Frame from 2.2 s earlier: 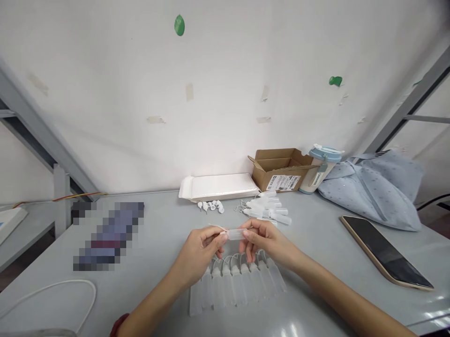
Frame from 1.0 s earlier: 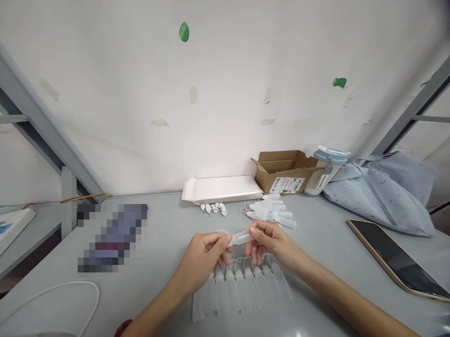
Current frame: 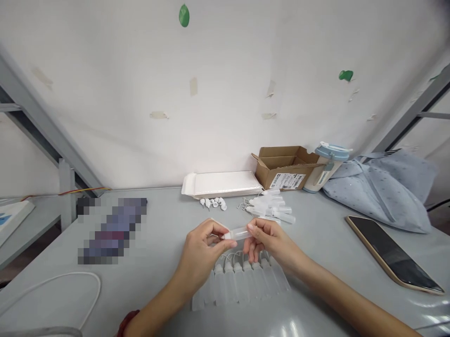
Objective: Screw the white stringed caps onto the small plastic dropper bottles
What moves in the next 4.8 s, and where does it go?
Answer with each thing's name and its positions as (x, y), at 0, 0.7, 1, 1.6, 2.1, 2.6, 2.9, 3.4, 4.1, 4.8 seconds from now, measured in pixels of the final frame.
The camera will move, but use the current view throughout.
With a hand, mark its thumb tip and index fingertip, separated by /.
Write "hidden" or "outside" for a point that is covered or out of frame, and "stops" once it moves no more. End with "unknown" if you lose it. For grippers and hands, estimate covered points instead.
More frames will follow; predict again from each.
small plastic dropper bottle: (240, 233) (243, 231) (239, 234) (241, 236) (240, 237) (242, 236) (242, 232) (239, 235) (275, 198) hidden
left hand: (236, 240)/(229, 238) (236, 237)/(237, 241) (232, 227)/(232, 251) (236, 238)/(237, 247) (234, 231)/(231, 253) (238, 243)/(238, 253) (234, 232)/(232, 250) (234, 234)/(230, 250) (208, 214)/(210, 204) (209, 218)/(216, 210)
right hand: (247, 223)/(249, 237) (252, 219)/(253, 234) (246, 229)/(247, 234) (246, 236)/(244, 239) (246, 230)/(255, 245) (248, 229)/(261, 239) (248, 226)/(255, 238) (245, 235)/(248, 241) (275, 199)/(269, 195) (264, 225)/(269, 234)

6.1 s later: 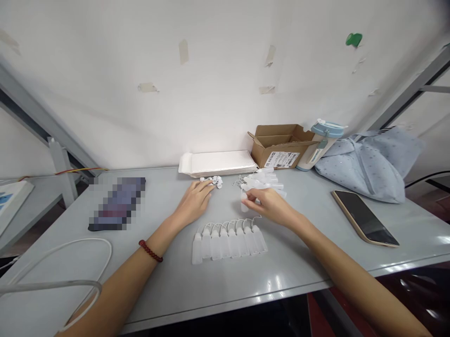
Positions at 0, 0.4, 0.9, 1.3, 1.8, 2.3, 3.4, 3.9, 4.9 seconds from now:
small plastic dropper bottle: (245, 203) (240, 203) (235, 208) (232, 207) (233, 206) (234, 207) (239, 209) (234, 203) (238, 203)
white bottle cap: hidden (206, 196) (223, 201) (225, 202) (225, 202) (227, 206) (231, 211) (228, 205) (226, 205)
left hand: (210, 194)/(217, 188) (208, 195)/(212, 195) (225, 199)/(224, 198) (227, 200)/(227, 198) (226, 200)/(225, 197) (229, 202)/(228, 206) (236, 213)/(240, 213) (230, 200)/(231, 220) (226, 200)/(220, 212)
right hand: (244, 200)/(249, 205) (240, 205)/(242, 205) (235, 213)/(228, 208) (234, 211)/(225, 211) (238, 204)/(235, 203) (234, 208)/(236, 204) (240, 196)/(240, 207) (240, 207)/(235, 200) (241, 204)/(236, 202)

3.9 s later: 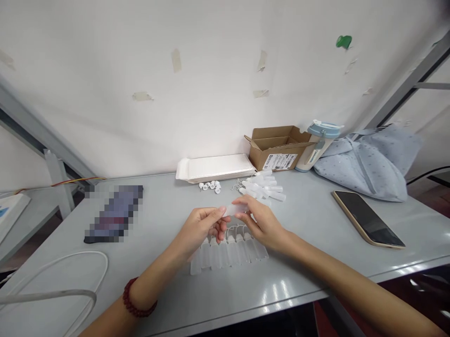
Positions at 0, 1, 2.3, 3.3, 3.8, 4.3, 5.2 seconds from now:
small plastic dropper bottle: (232, 210) (236, 209) (234, 213) (263, 176) (263, 176) (264, 176) hidden
left hand: (228, 207)/(230, 227) (223, 207)/(218, 218) (231, 211)/(228, 232) unknown
right hand: (238, 213)/(233, 205) (239, 210)/(234, 208) (237, 208)/(236, 218) (264, 176)/(261, 178) (264, 179)/(261, 174) (269, 177)/(267, 180) (271, 250)/(261, 251)

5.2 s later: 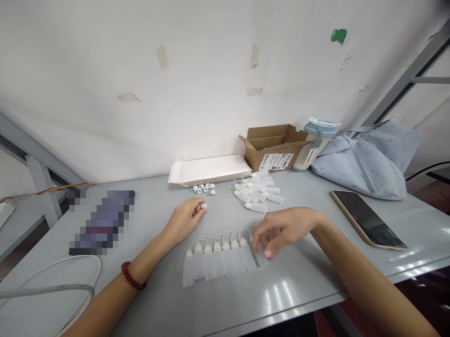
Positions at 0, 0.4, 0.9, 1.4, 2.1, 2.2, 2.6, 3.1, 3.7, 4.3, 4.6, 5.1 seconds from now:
small plastic dropper bottle: (259, 250) (261, 253) (267, 247) (240, 211) (228, 211) (227, 213) (223, 213) (227, 213) (227, 219) stops
white bottle cap: (204, 206) (205, 206) (205, 207) (210, 207) (216, 209) (217, 209) (217, 211) (219, 213) (219, 219) (220, 218) (220, 217) (220, 222)
left hand: (205, 207)/(207, 206) (205, 209)/(206, 208) (206, 210)/(209, 209) (211, 210)/(214, 207) (216, 212)/(223, 206) (216, 212)/(222, 205) (217, 216)/(223, 209) (220, 215)/(224, 213) (223, 221)/(227, 222) (221, 215)/(220, 232) (222, 217)/(223, 229) (222, 217)/(216, 236)
right hand: (266, 257)/(257, 257) (266, 257)/(258, 259) (258, 246)/(259, 250) (245, 212)/(237, 217) (236, 218)/(224, 224) (234, 219)/(221, 226) (241, 220)/(223, 226) (242, 220)/(226, 227) (232, 215)/(229, 217) (231, 214)/(226, 215) (231, 212)/(227, 215) (231, 213)/(227, 220)

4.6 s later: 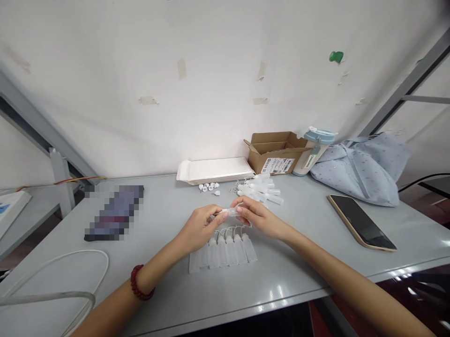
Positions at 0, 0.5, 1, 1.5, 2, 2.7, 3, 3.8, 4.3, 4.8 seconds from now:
left hand: (227, 212)/(227, 223) (227, 212)/(221, 230) (230, 215)/(226, 224) (227, 212)/(229, 214) (225, 215)/(226, 214) (227, 214)/(229, 215) (220, 205)/(222, 212) (226, 210)/(226, 222) (225, 217)/(225, 220) (227, 214)/(223, 231)
right hand: (236, 207)/(232, 211) (236, 208)/(232, 216) (236, 206)/(232, 215) (236, 205)/(232, 206) (237, 205)/(232, 208) (237, 203)/(238, 212) (239, 199)/(240, 210) (238, 202)/(236, 212) (236, 203)/(239, 217) (237, 204)/(236, 214)

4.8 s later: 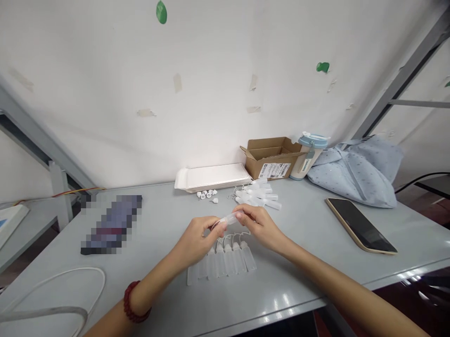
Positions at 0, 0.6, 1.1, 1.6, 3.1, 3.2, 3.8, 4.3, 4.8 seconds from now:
small plastic dropper bottle: (249, 257) (249, 257) (249, 257) (249, 257) (249, 255) (250, 256) (255, 217) (231, 221) (230, 225)
white bottle cap: (215, 200) (215, 200) (215, 200) (215, 200) hidden hidden (212, 214) (220, 216) (225, 223)
left hand: (225, 221)/(221, 239) (225, 225)/(223, 232) (226, 223)/(216, 239) (223, 225)/(221, 229) (211, 209)/(218, 208) (209, 210)/(216, 209) (216, 214)/(214, 213) (222, 214)/(225, 214) (227, 225)/(229, 229)
right hand: (234, 212)/(233, 221) (235, 210)/(234, 222) (233, 213)/(230, 217) (233, 212)/(234, 221) (252, 263)/(246, 266) (253, 264)/(249, 270) (246, 224)/(243, 229) (236, 230)/(229, 235) (236, 224)/(235, 232)

